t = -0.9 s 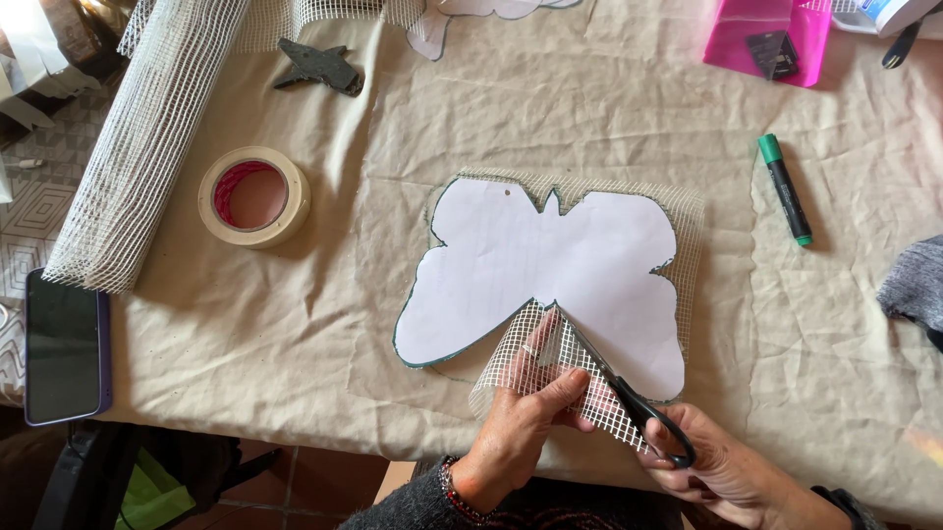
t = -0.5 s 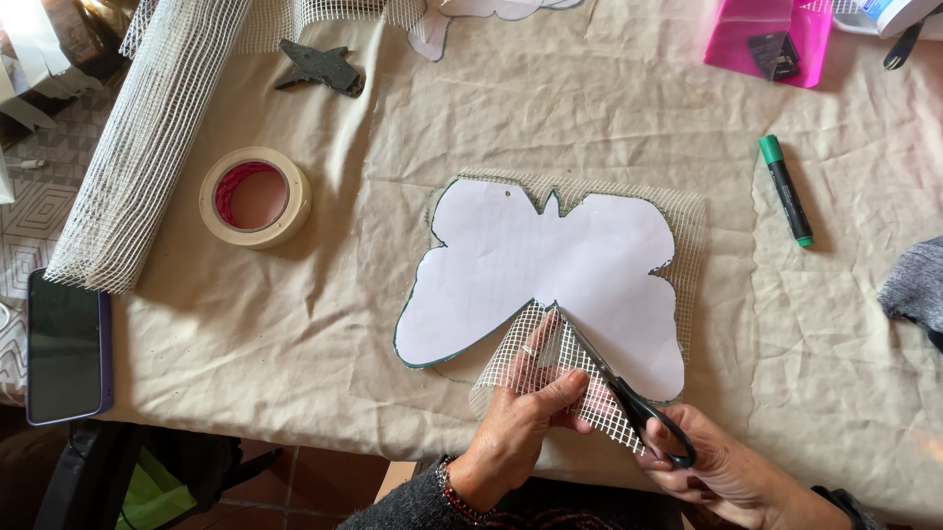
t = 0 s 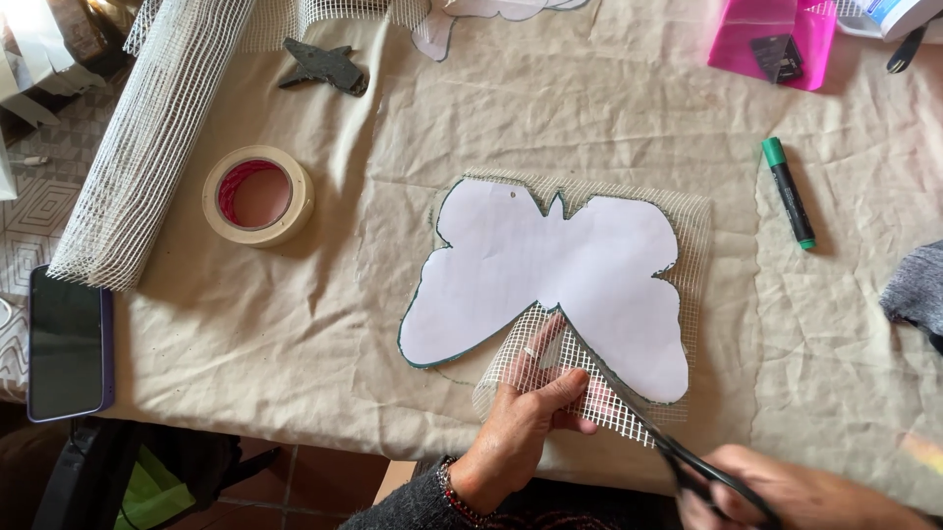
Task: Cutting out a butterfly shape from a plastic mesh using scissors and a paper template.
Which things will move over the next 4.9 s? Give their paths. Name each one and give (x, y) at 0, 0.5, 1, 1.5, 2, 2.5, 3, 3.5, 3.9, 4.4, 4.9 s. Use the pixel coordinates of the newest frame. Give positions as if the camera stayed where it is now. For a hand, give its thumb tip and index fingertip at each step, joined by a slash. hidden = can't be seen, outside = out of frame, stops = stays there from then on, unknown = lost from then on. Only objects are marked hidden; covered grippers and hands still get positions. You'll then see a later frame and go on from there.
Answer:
black-handled scissors: (660, 439) (662, 191) (597, 197) (607, 186) (624, 218) (655, 361) (637, 357) (638, 355) (638, 364) (625, 377) (623, 377)
triangular white mesh offcut: (560, 377) (561, 369) (552, 370) (540, 355) (531, 341) stops
left hand: (581, 372)/(559, 318) (568, 343)/(586, 341) (560, 351)/(580, 368) (551, 324)/(564, 335) (532, 315)/(555, 313) (532, 320)/(553, 323) (536, 320)/(554, 318) (535, 321)/(553, 318) (535, 323)/(556, 318) (533, 325)/(554, 309) (534, 326)/(556, 308)
right hand: (722, 474)/(703, 499) (637, 224)/(597, 238) (555, 231)/(541, 234) (570, 225)/(553, 236) (655, 260)/(632, 292) (706, 376)/(723, 425) (681, 375)/(708, 421) (682, 372)/(715, 410) (683, 384)/(715, 425) (667, 400)/(669, 444) (662, 405)/(678, 442)

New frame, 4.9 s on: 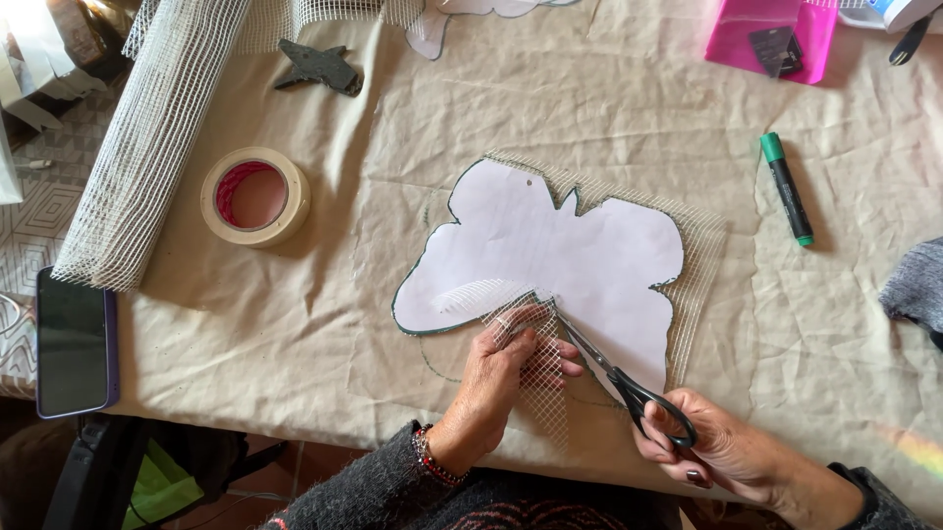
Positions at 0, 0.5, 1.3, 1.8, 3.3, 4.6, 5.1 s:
black-handled scissors: (619, 378) (623, 375) (705, 308) (834, 291) (782, 252) (735, 217) (705, 193)
white paper butterfly template on plastic mesh: (557, 259) (557, 258) (567, 241) (567, 241) (566, 246) (538, 198) (525, 211)
triangular white mesh offcut: (528, 342) (523, 342) (364, 94) (400, 127) stops
left hand: (529, 328)/(551, 310) (529, 331)/(551, 313) (397, 138)/(386, 29) (454, 183)/(441, 162) (482, 228)/(452, 189) (442, 237)/(425, 211) (619, 260)/(638, 263)
right hand: (658, 407)/(674, 445) (660, 398)/(673, 434) (741, 366)/(718, 390) (774, 315)/(744, 319) (741, 303)/(723, 303) (674, 236)/(719, 207) (666, 241)/(710, 198)

